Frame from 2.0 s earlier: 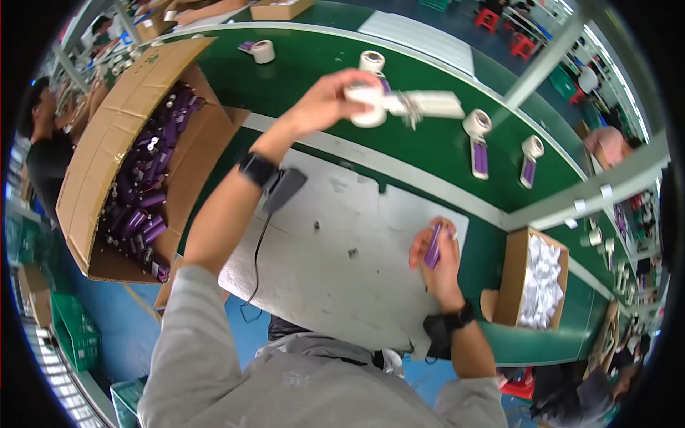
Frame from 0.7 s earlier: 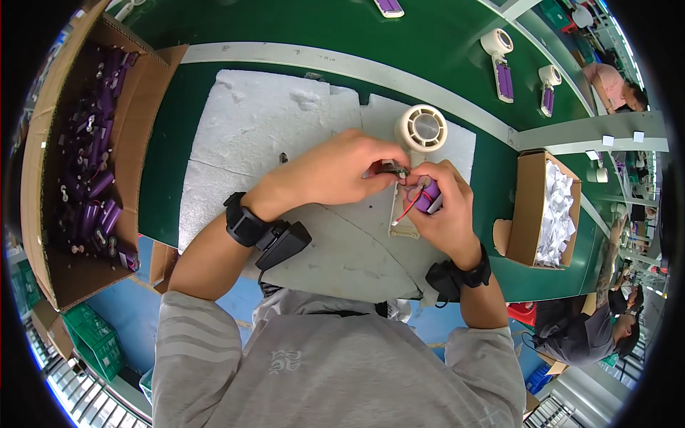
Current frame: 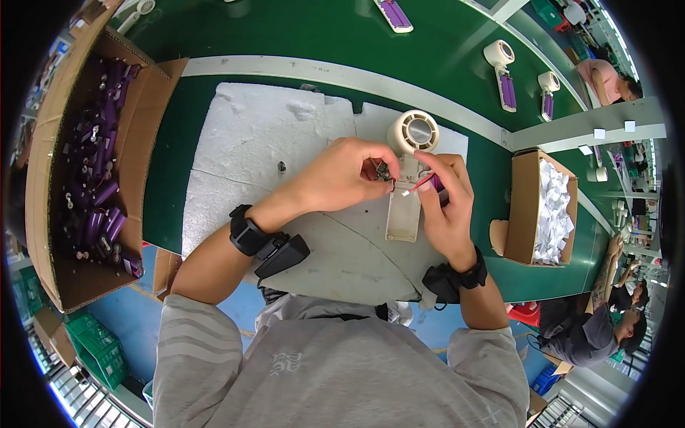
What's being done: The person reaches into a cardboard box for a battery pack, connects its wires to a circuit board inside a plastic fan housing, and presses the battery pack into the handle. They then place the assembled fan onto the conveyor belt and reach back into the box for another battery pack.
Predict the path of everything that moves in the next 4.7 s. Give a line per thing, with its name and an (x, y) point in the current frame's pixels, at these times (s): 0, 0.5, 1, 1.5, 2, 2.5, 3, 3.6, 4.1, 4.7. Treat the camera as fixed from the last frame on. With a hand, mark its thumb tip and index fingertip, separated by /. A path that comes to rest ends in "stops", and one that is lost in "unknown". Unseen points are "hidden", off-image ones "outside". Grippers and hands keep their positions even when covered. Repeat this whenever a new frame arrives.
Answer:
purple battery pack: (437, 183) (432, 189) (430, 201) (425, 202) (426, 201) (423, 199) (421, 195) (416, 190) (412, 190) (415, 203)
left hand: (388, 190)/(395, 181) (398, 183)/(394, 177) (389, 184)/(392, 174) (377, 192)/(396, 172) (382, 185)/(399, 162) (379, 184)/(404, 165) (379, 182)/(393, 167) (373, 180)/(389, 168) (370, 178)/(382, 168) (388, 188)/(403, 161)
right hand: (418, 183)/(418, 155) (418, 179)/(419, 164) (407, 190)/(408, 184) (404, 196)/(405, 191) (408, 193)/(408, 189) (399, 189)/(410, 170) (396, 185)/(410, 161) (387, 185)/(400, 165) (384, 185)/(397, 164) (407, 176)/(416, 167)

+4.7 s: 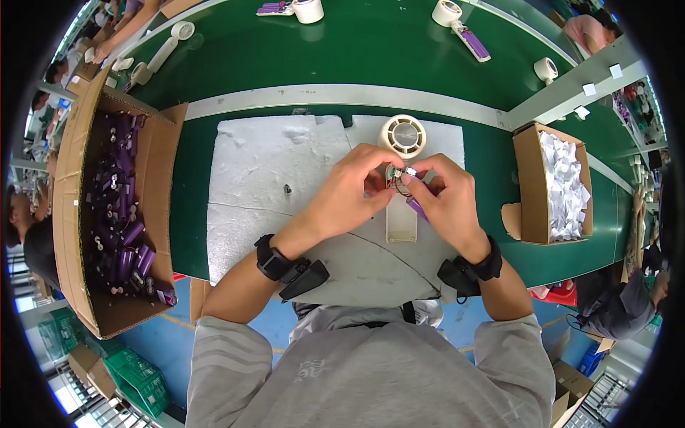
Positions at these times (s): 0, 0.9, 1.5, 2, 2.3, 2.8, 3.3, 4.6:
white handheld fan housing with circuit board: (402, 173) (403, 174) (405, 174) (406, 175) (402, 174) (384, 155) (386, 155) (389, 153)
purple battery pack: (420, 203) (423, 199) (429, 198) (429, 206) (434, 219) (416, 179) stops
left hand: (391, 192)/(400, 165) (392, 196)/(396, 173) (395, 198)/(399, 172) (396, 183)/(411, 174) (394, 183)/(411, 173) (374, 172)/(391, 155) (379, 171)/(393, 152) (382, 167)/(397, 149)
right hand: (408, 178)/(415, 168) (407, 180)/(406, 167) (412, 185)/(413, 172) (414, 184)/(417, 170) (418, 206)/(418, 184) (425, 187)/(428, 177) (427, 185)/(430, 182) (434, 181)/(434, 175)

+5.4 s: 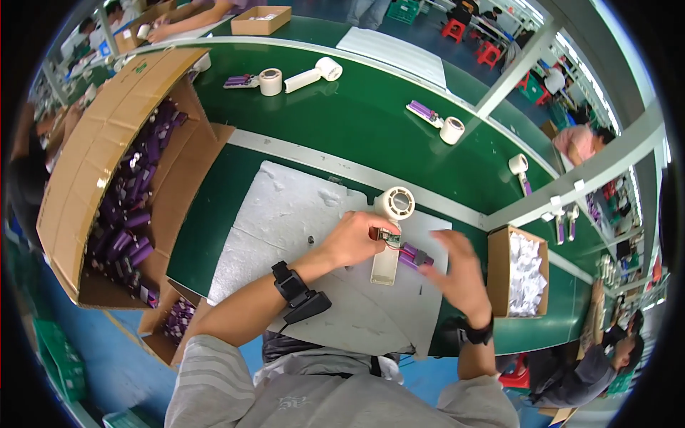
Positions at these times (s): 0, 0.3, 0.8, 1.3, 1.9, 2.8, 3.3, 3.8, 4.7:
white handheld fan housing with circuit board: (391, 233) (382, 235) (372, 235) (364, 228) (377, 235) (380, 238) (382, 239) (389, 237) (478, 154)
purple battery pack: (415, 257) (414, 263) (416, 280) (399, 284) (395, 270) (397, 262) (398, 257) (390, 265) hidden
white handheld fan housing with circuit board: (315, 75) (315, 75) (315, 75) (315, 75) (315, 75) (315, 75) (315, 75) (315, 75) (399, 101)
left hand: (381, 246)/(396, 234) (377, 247)/(392, 235) (372, 250)/(386, 235) (366, 239)/(378, 227) (383, 245)/(394, 235) (382, 251)/(393, 236) (383, 265)/(394, 238) (384, 258)/(399, 235) (396, 213)/(392, 211)
right hand: (434, 261)/(441, 236) (404, 272)/(408, 241) (415, 309)/(392, 247) (378, 299)/(384, 254) (385, 300)/(389, 265) (389, 291)/(393, 263) (385, 286)/(394, 243) (388, 289)/(390, 251) (406, 123)/(398, 102)

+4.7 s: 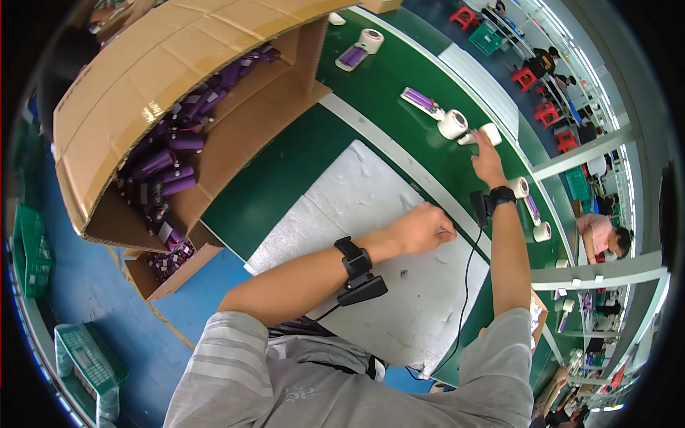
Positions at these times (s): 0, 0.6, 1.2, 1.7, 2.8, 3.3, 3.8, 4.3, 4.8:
white handheld fan housing with circuit board: (481, 136) (492, 198) (435, 276) (426, 271) (427, 274) (433, 270) stops
purple battery pack: hidden hidden hidden hidden (460, 280) (438, 290) (438, 294) (432, 297) (457, 299)
left hand: (452, 239)/(447, 236) (422, 149)/(417, 149) (245, 64)/(231, 55) (215, 59)/(214, 56) (419, 292)/(430, 271) (423, 283)/(427, 272) (420, 279)/(429, 271) (415, 275)/(428, 278) (423, 285)/(426, 277)
right hand: (476, 157)/(477, 135) (479, 214)/(484, 212) (417, 305)/(420, 305) (415, 304)/(416, 303) (438, 280)/(453, 279) (427, 284)/(440, 279) (426, 287)/(437, 283) (425, 293)/(433, 287) (437, 291)/(452, 280)

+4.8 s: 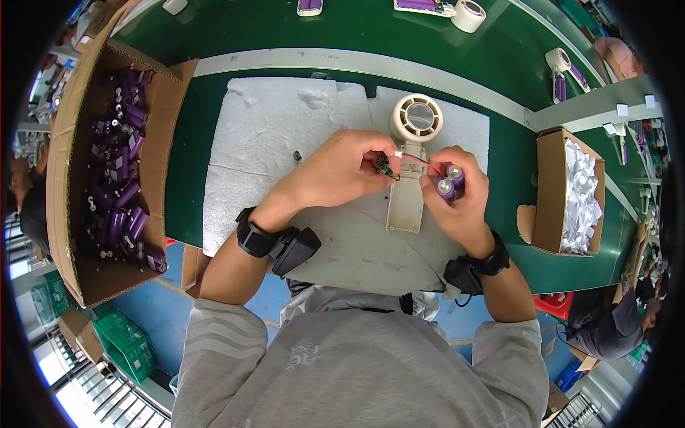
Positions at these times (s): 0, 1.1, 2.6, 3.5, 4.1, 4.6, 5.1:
purple battery pack: (451, 184) (441, 189) (438, 185) (434, 181) (434, 182) (437, 180) (433, 192)
left hand: (392, 183)/(394, 170) (398, 172)/(398, 168) (386, 174)/(394, 150) (385, 169)/(402, 147) (387, 171)/(402, 157) (394, 174)/(404, 144) (392, 182)/(409, 151)
right hand: (419, 182)/(428, 161) (411, 178)/(412, 168) (409, 172)/(410, 166) (402, 170)/(415, 145) (404, 169)/(411, 145) (411, 166)/(414, 150) (413, 179)/(415, 165)

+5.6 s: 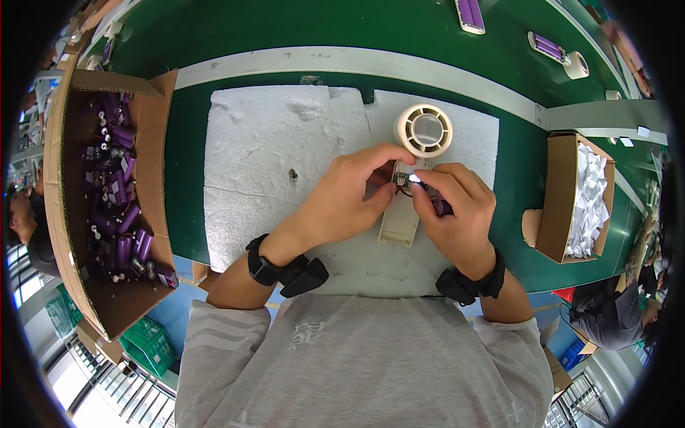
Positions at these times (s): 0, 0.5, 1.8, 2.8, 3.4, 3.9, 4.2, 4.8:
white handheld fan housing with circuit board: (411, 173) (410, 172) (391, 146) stops
purple battery pack: (441, 204) (437, 204) (429, 169) (431, 169) (433, 170) (435, 170) (433, 210) (413, 227)
left hand: (389, 188)/(411, 162) (382, 179)/(410, 163) (376, 170)/(400, 153) (375, 171)/(402, 154) (377, 172)/(403, 154) (378, 174)/(402, 156) (382, 175)/(405, 155) (390, 178)/(404, 156)
right hand: (419, 187)/(420, 173) (417, 186)/(418, 174) (439, 184)/(440, 177) (441, 184)/(442, 177) (446, 182)/(448, 176) (449, 173)/(454, 134) (433, 217)/(423, 166) (414, 268)/(392, 194)

